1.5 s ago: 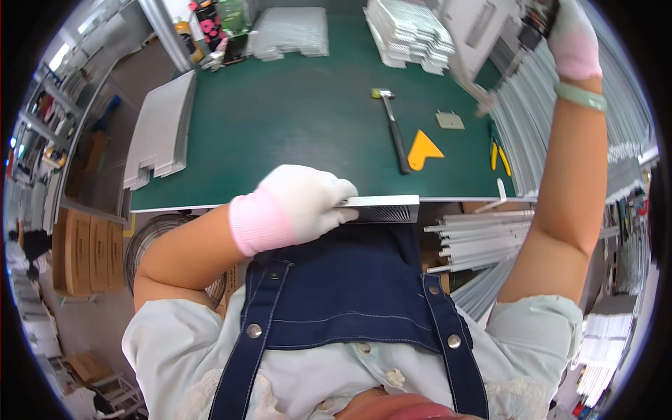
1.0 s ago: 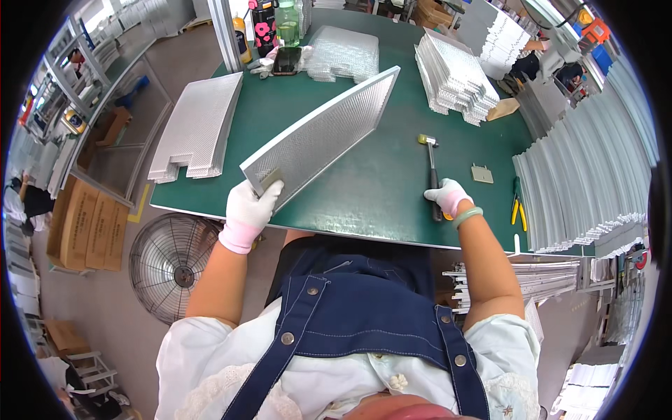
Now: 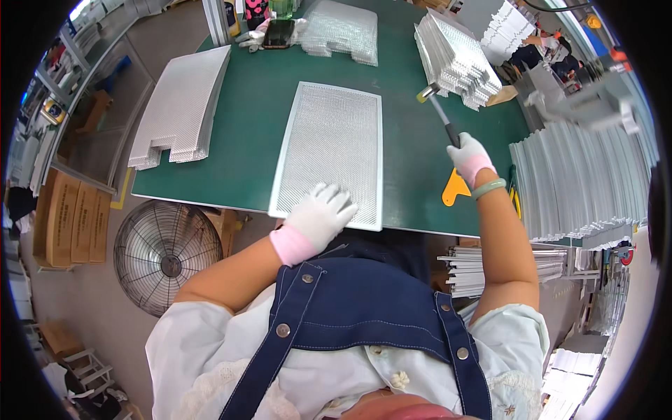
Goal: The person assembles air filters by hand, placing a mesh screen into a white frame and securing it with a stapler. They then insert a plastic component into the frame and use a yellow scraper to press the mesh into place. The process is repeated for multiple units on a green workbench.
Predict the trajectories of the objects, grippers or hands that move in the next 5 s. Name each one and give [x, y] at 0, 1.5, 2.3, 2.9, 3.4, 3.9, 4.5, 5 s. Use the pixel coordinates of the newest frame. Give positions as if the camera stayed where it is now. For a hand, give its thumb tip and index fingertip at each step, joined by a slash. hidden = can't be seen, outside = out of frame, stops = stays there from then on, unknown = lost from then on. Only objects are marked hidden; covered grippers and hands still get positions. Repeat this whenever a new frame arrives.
framed mesh filter: [331, 152] [339, 129] [344, 137] [514, 326] [499, 344] hidden hidden hidden
black-handled mallet: [444, 119] [431, 193] [431, 166] [431, 166] [431, 166] [429, 159] [478, 167] [479, 182]
fine notched mesh sheet: [181, 105] [181, 105] [181, 105] [181, 105] [181, 105] [186, 100] [172, 65] [361, 136]
left hand: [337, 224]/[353, 206] [370, 201]/[373, 168] [307, 152]/[295, 155] [401, 255]/[419, 234] [220, 106]/[214, 81] [156, 144]/[147, 138] [134, 103]/[127, 99] [343, 126]/[321, 119]
right hand: [449, 148]/[456, 148] [441, 236]/[441, 207] [391, 159]/[398, 161] [523, 364]/[521, 363] [519, 364]/[525, 367] [437, 180]/[447, 169] [478, 187]/[485, 176] [385, 208]/[394, 180]

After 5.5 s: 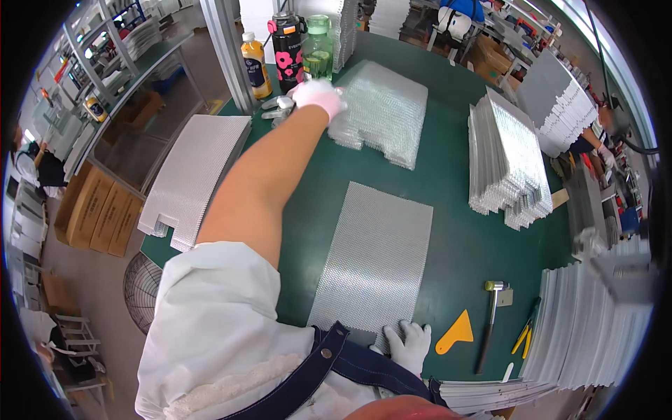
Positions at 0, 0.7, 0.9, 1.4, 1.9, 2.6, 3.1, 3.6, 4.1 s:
notched open mesh sheet: [379, 109] [417, 32] [430, 142] [382, 272] [372, 274] [377, 269] stops
shiny notched mesh sheet: [517, 152] [517, 152] [517, 152] [517, 152] [517, 152] [517, 152] [517, 152] [517, 152] [508, 141]
left hand: [346, 102]/[322, 92] [342, 31]/[342, 20] [345, 173]/[349, 130] [332, 295]/[309, 264] [335, 288]/[318, 262] [333, 288]/[318, 267] [333, 280]/[332, 256] [330, 304]/[335, 262] [338, 313]/[331, 271]
right hand: [372, 350]/[387, 330] [376, 345]/[389, 328] [444, 334]/[449, 311] [413, 305]/[450, 280] [397, 299]/[431, 284] [402, 298]/[431, 284] [402, 297]/[424, 281] [403, 288]/[422, 264] [507, 148]/[523, 146]

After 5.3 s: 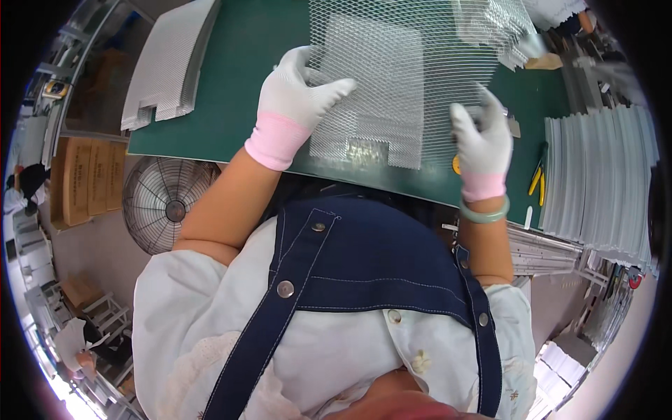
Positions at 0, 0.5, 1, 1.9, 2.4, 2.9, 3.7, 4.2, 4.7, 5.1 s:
shiny notched mesh sheet: [404, 63] [373, 93] [372, 89] [371, 94] [373, 90] [378, 98] [387, 121] [367, 145] [366, 141] [363, 155]
gray plastic latch: [514, 127] [514, 127] [514, 127] [514, 127] [514, 127] [514, 127] [502, 120] [526, 143] [414, 175] [433, 199]
left hand: [352, 86]/[323, 61] [347, 114]/[310, 88] [348, 118]/[312, 94] [354, 125]/[337, 93] [355, 124]/[335, 102] [356, 186]/[341, 155] [311, 170]/[317, 191] [315, 163]/[323, 175] [322, 169]/[311, 166] [331, 164]/[335, 166]
right hand: [451, 108]/[475, 90] [402, 122]/[432, 108] [403, 121]/[428, 109] [398, 124]/[426, 103] [392, 133]/[413, 114] [372, 188]/[394, 154] [501, 129]/[504, 113] [525, 130]/[526, 127] [420, 159]/[413, 151] [436, 195]/[450, 176]

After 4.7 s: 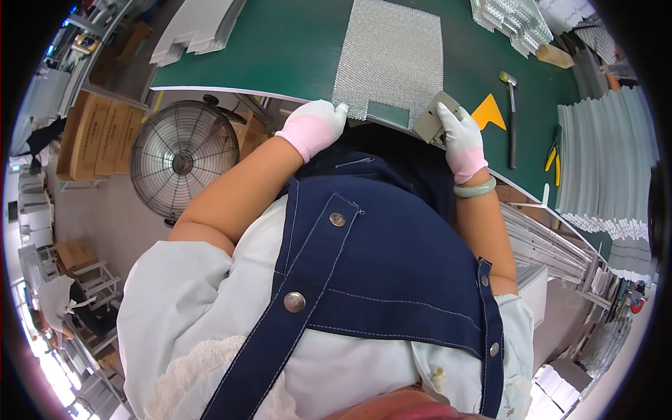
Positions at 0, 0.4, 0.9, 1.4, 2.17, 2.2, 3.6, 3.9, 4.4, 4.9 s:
shiny notched mesh sheet: [391, 61] [391, 66] [393, 75] [391, 76] [392, 77] [392, 77] [414, 70] [409, 85] [408, 87] [413, 78]
gray plastic latch: [435, 118] [456, 124] [384, 141] [384, 137] [379, 135] [379, 135] [406, 125] [405, 147] [405, 147] [410, 135]
left hand: [341, 115]/[330, 116] [352, 108]/[355, 115] [355, 115]/[363, 118] [358, 119]/[366, 126] [363, 131]/[368, 138] [364, 131]/[368, 138] [415, 111]/[428, 83] [410, 123]/[426, 103] [409, 124]/[427, 103] [413, 119]/[430, 94]
right hand: [440, 104]/[433, 103] [459, 126]/[471, 113] [392, 146]/[386, 138] [394, 141]/[387, 136] [416, 138]/[407, 137] [416, 139]/[408, 137] [411, 126]/[391, 135] [408, 148]/[393, 159] [405, 149]/[393, 157] [412, 139]/[399, 146]

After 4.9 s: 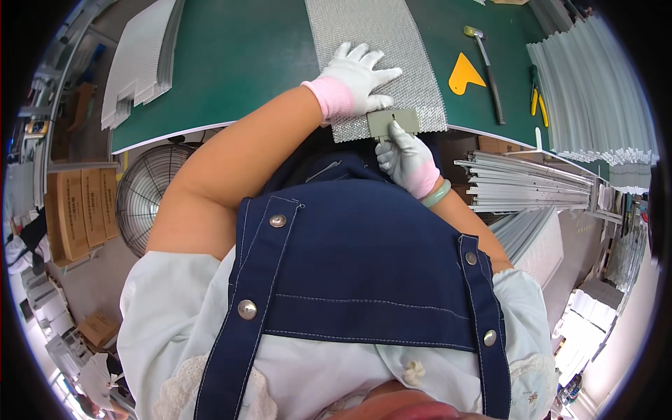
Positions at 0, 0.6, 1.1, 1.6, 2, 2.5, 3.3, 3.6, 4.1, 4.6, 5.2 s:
shiny notched mesh sheet: [376, 58] [378, 69] [380, 71] [380, 70] [377, 72] [379, 73] [384, 74] [386, 67] [383, 75] [384, 70] hidden
gray plastic latch: [393, 123] [393, 136] [395, 134] [395, 134] [395, 139] [393, 137] [403, 139] [398, 127] [399, 139] [417, 129] [212, 81]
left hand: [388, 100]/[398, 69] [389, 112]/[400, 79] [391, 111]/[400, 79] [391, 110]/[400, 80] [388, 115]/[400, 85] [388, 114]/[401, 82] [397, 113]/[407, 81] [393, 101]/[404, 72] [394, 116]/[404, 82] [393, 150]/[405, 117] [235, 93]/[221, 75]
right hand: [394, 122]/[381, 132] [397, 131]/[382, 142] [399, 131]/[385, 139] [395, 134]/[384, 141] [397, 135]/[385, 144] [396, 135]/[383, 145] [412, 127]/[399, 119] [405, 125]/[388, 124] [404, 135]/[391, 131] [407, 139]/[390, 125] [467, 70]/[485, 83]

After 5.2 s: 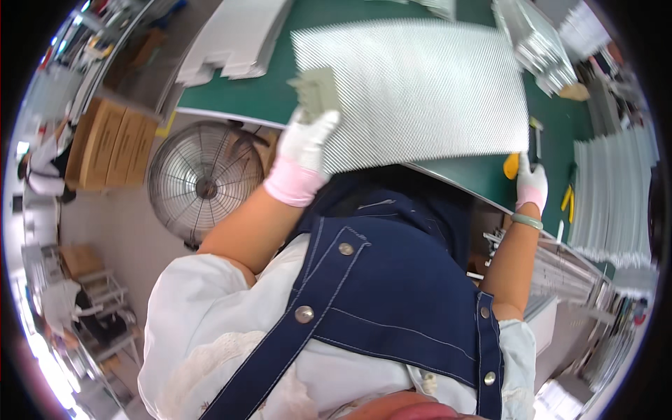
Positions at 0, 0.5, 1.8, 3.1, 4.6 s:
fine notched mesh sheet: [415, 92] [387, 131] [394, 123] [384, 107] [475, 118]
gray plastic latch: [317, 93] [323, 142] [324, 125] [322, 96] [454, 166]
yellow scraper: [511, 166] [515, 151] [344, 118] [446, 97] [519, 156]
left hand: [337, 115]/[325, 90] [321, 155]/[334, 154] [328, 140]/[331, 142] [312, 89]/[318, 97] [448, 179]/[463, 149]
right hand: [520, 154]/[531, 168] [513, 164]/[528, 169] [350, 114]/[365, 111] [454, 98]/[465, 108] [523, 249]/[520, 260]

